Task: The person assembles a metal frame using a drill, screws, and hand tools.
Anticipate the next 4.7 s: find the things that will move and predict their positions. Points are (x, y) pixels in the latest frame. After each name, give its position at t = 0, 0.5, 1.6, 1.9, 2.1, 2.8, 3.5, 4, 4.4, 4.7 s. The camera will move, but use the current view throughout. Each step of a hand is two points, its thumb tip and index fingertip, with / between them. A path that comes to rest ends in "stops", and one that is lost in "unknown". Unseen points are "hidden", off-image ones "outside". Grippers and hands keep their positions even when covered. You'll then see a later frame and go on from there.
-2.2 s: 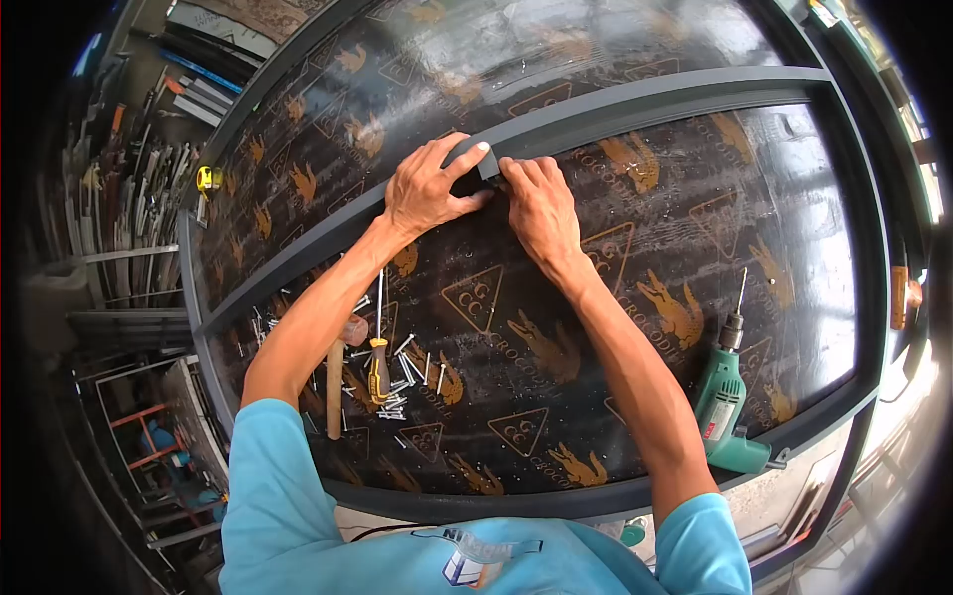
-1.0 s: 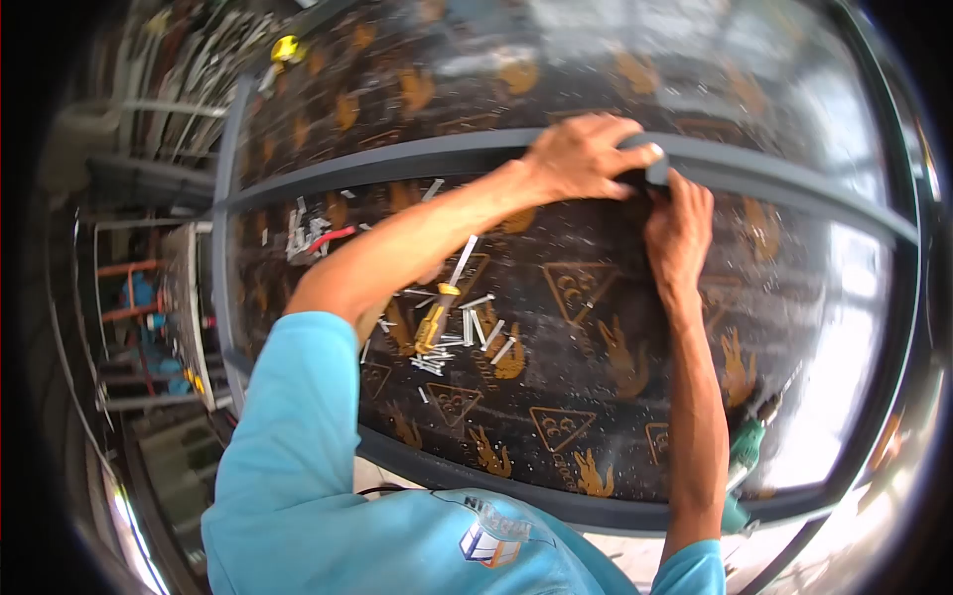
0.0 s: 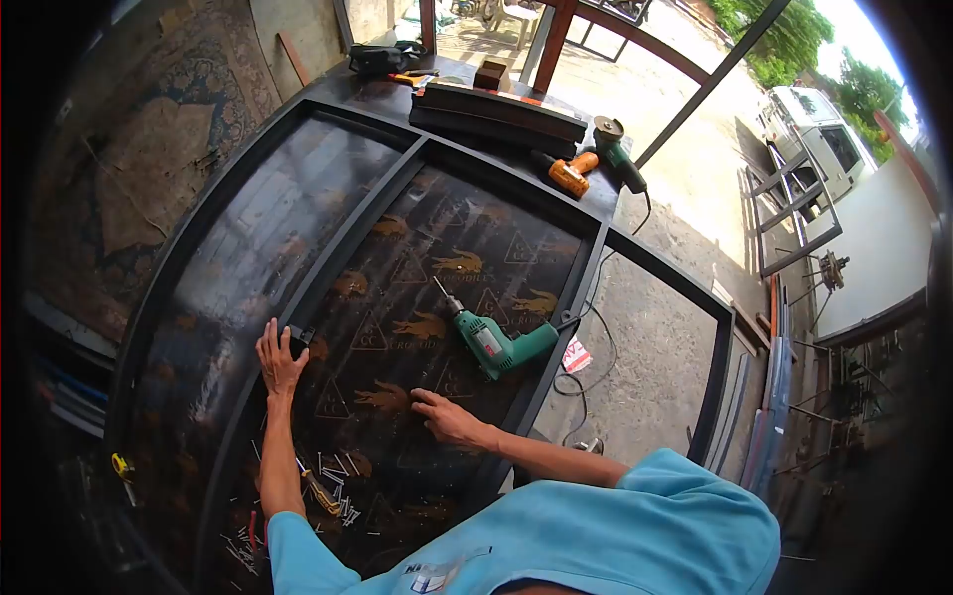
left hand: (301, 350)/(285, 327) (387, 426)/(370, 422) (530, 545)/(533, 545) (533, 531)/(536, 535) (505, 553)/(508, 556) outside stops
right hand: (427, 423)/(413, 404) (431, 418)/(419, 410) (498, 540)/(483, 537) (488, 519)/(466, 516) (476, 510)/(467, 506) (325, 572)/(320, 571) (309, 565)/(303, 565) (310, 570)/(302, 571) (329, 577)/(318, 579) (365, 556)/(348, 553)

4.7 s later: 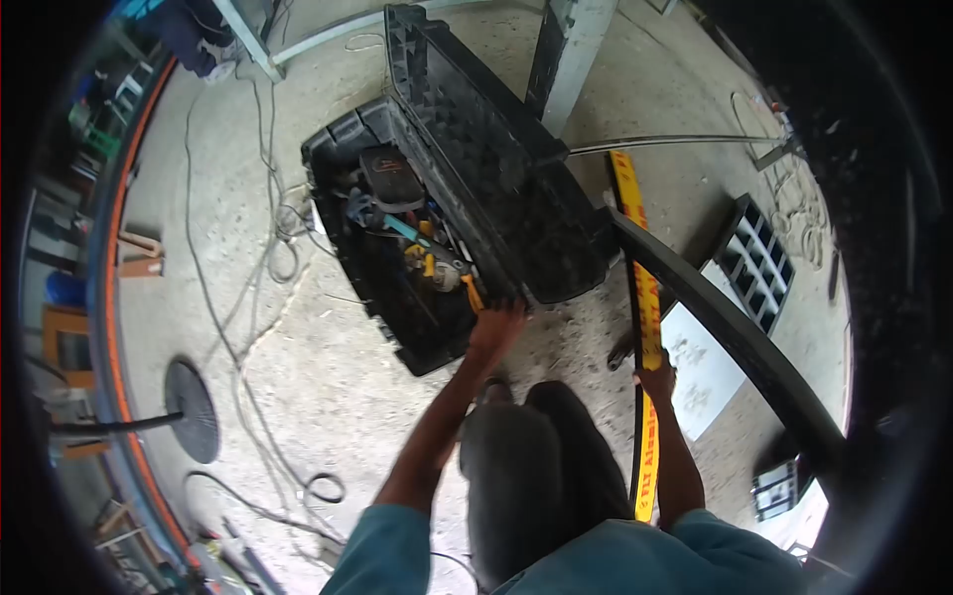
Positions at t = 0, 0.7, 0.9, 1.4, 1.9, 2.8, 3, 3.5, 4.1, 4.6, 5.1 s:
long aluminum bar with yellow label: (648, 335) outside outside hidden hidden hidden hidden hidden hidden hidden hidden
large dark gray metal frame: (879, 463) (879, 463) (879, 463) (879, 463) (879, 463) (879, 463) (879, 463) (881, 489) hidden hidden hidden
left hand: (524, 318)/(516, 305) (426, 412)/(414, 408) (462, 540)/(446, 510) outside unknown
right hand: (638, 376)/(659, 351) (605, 576)/(628, 550) outside unknown

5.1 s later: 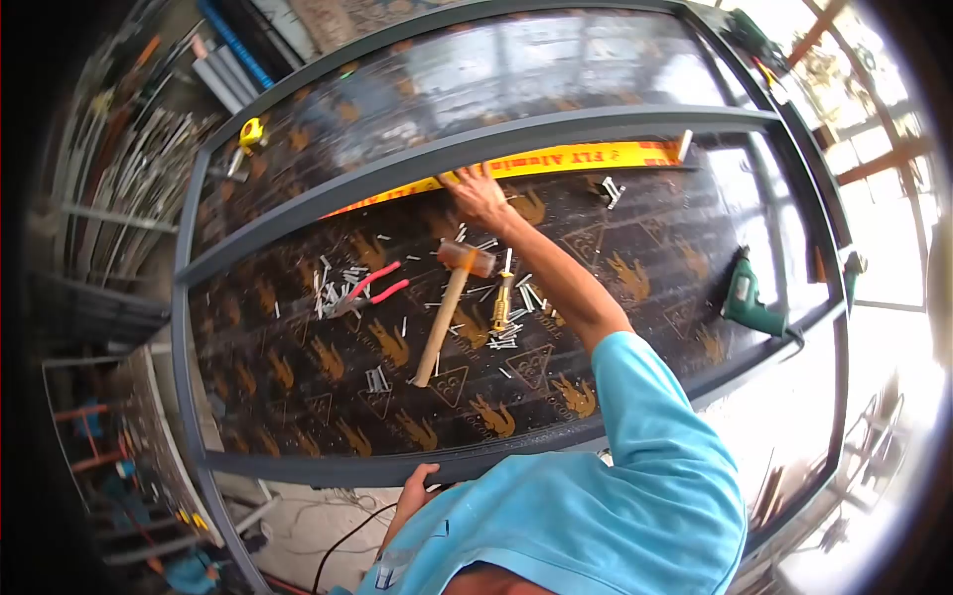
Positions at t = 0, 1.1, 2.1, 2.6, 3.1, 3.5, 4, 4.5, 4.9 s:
small gray metal bracket: (610, 190) (610, 190) (610, 190) (610, 190) (610, 190) (610, 190) (610, 190) (616, 175) (630, 251)
long aluminum bar with yellow label: (506, 167) (515, 165) (474, 182) stops
large dark gray metal frame: (462, 147) (426, 170) (474, 166) (485, 167) (491, 166) (500, 158) (495, 158) (481, 148) (481, 148)
left hand: (437, 465)/(449, 466) (446, 457)/(450, 455) (460, 445)/(464, 446) (451, 450)/(454, 452) (455, 448)/(458, 453) (456, 447)/(459, 454) (455, 449)/(459, 452) (461, 435)/(453, 441) (462, 317)/(456, 311)
right hand: (460, 198)/(442, 170) (663, 146)/(685, 140) (585, 157)/(577, 133) (597, 160)/(590, 142) (640, 131)/(633, 131) (638, 132)/(624, 125) (645, 140)/(631, 124) (620, 185)/(634, 170) (653, 269)/(642, 258)

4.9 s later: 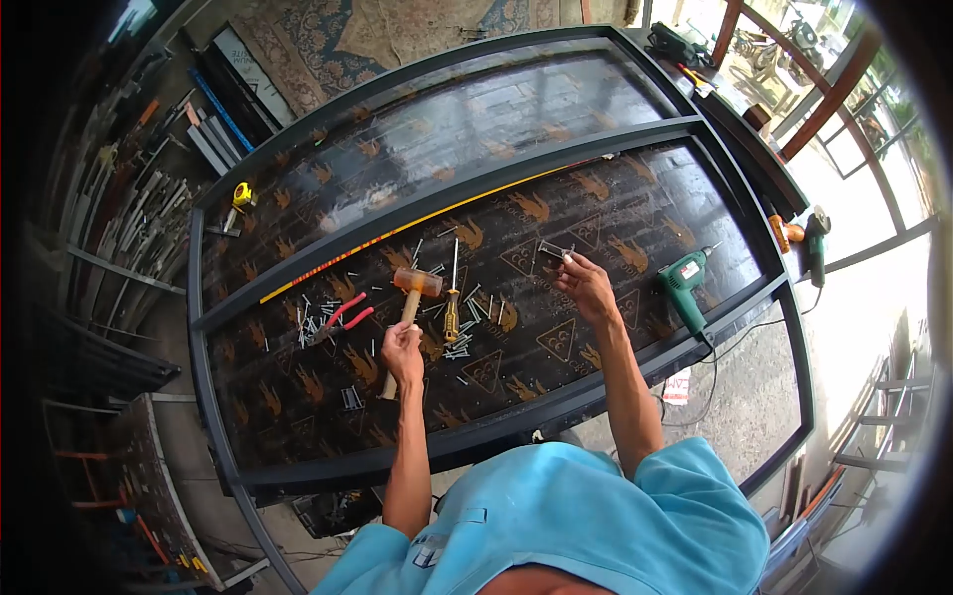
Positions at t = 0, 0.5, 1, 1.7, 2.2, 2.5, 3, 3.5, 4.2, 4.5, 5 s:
small gray metal bracket: (554, 251) (585, 240) (552, 181) (539, 176) stops
left hand: (412, 325)/(408, 322) (528, 198)/(522, 192) (562, 182)/(543, 169) (528, 176)/(530, 163) (525, 183)/(534, 157) stops
right hand: (567, 257)/(559, 251) (603, 241)/(597, 234) (572, 182)/(570, 179) (544, 186)/(552, 176) (534, 182)/(544, 176) (539, 183)/(546, 175) (538, 184)/(543, 175) (539, 183)/(544, 175) (657, 291)/(690, 260) (680, 298)/(693, 258) (669, 308)/(660, 286)

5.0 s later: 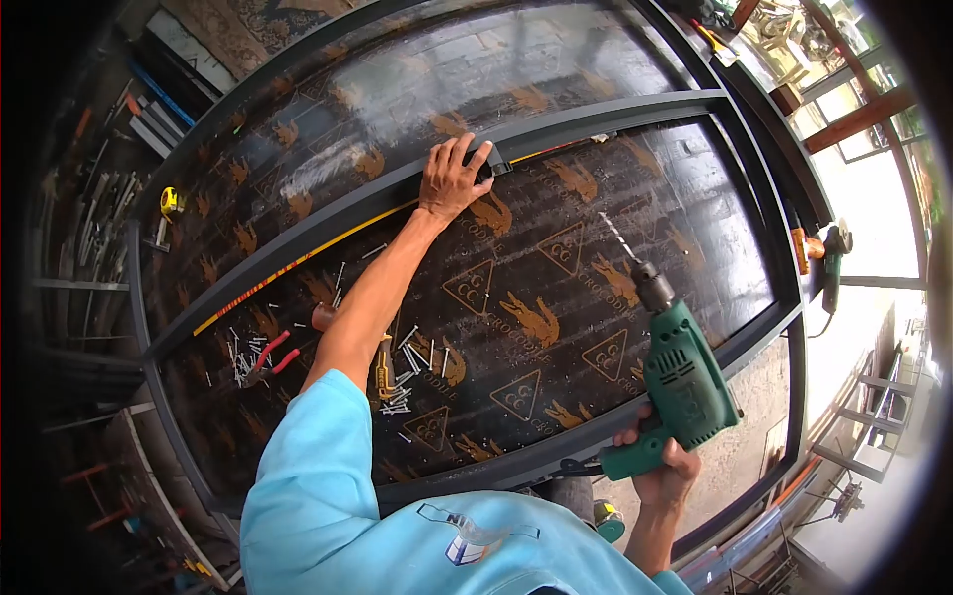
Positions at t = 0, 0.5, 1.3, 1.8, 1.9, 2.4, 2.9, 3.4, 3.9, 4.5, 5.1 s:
green corded drill: (685, 375) (550, 282) (543, 276) (543, 274) (543, 274) (538, 264) (528, 253) stops
right hand: (663, 446)/(657, 391) (536, 319)/(535, 287) (529, 315)/(527, 283) (529, 311)/(530, 278) (528, 311)/(529, 279) (521, 301)/(521, 271) (507, 288)/(509, 259) stops

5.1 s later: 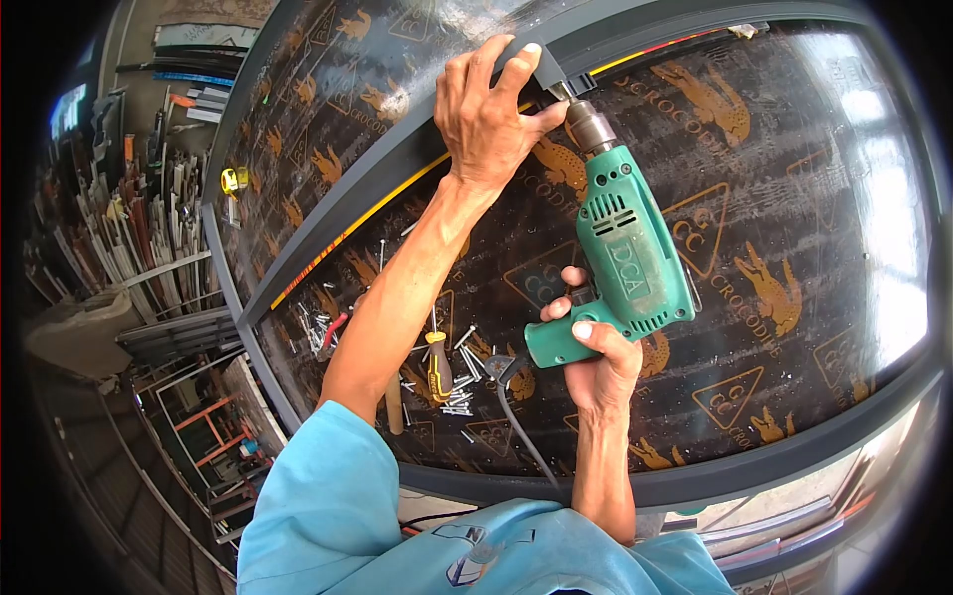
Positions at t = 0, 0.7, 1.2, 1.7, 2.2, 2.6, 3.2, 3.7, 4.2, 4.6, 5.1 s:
green corded drill: (630, 247) (641, 288) (644, 284) (643, 283) (635, 267) (629, 266) (626, 251) (622, 246) stops
right hand: (581, 330)/(601, 255) (598, 368)/(614, 292) (605, 362)/(613, 292) (602, 362)/(608, 294) (604, 345)/(596, 277) (596, 346)/(590, 279) (593, 325)/(586, 264) (586, 322)/(584, 259) (585, 321)/(578, 256) (579, 320)/(578, 264) (577, 318)/(577, 262)

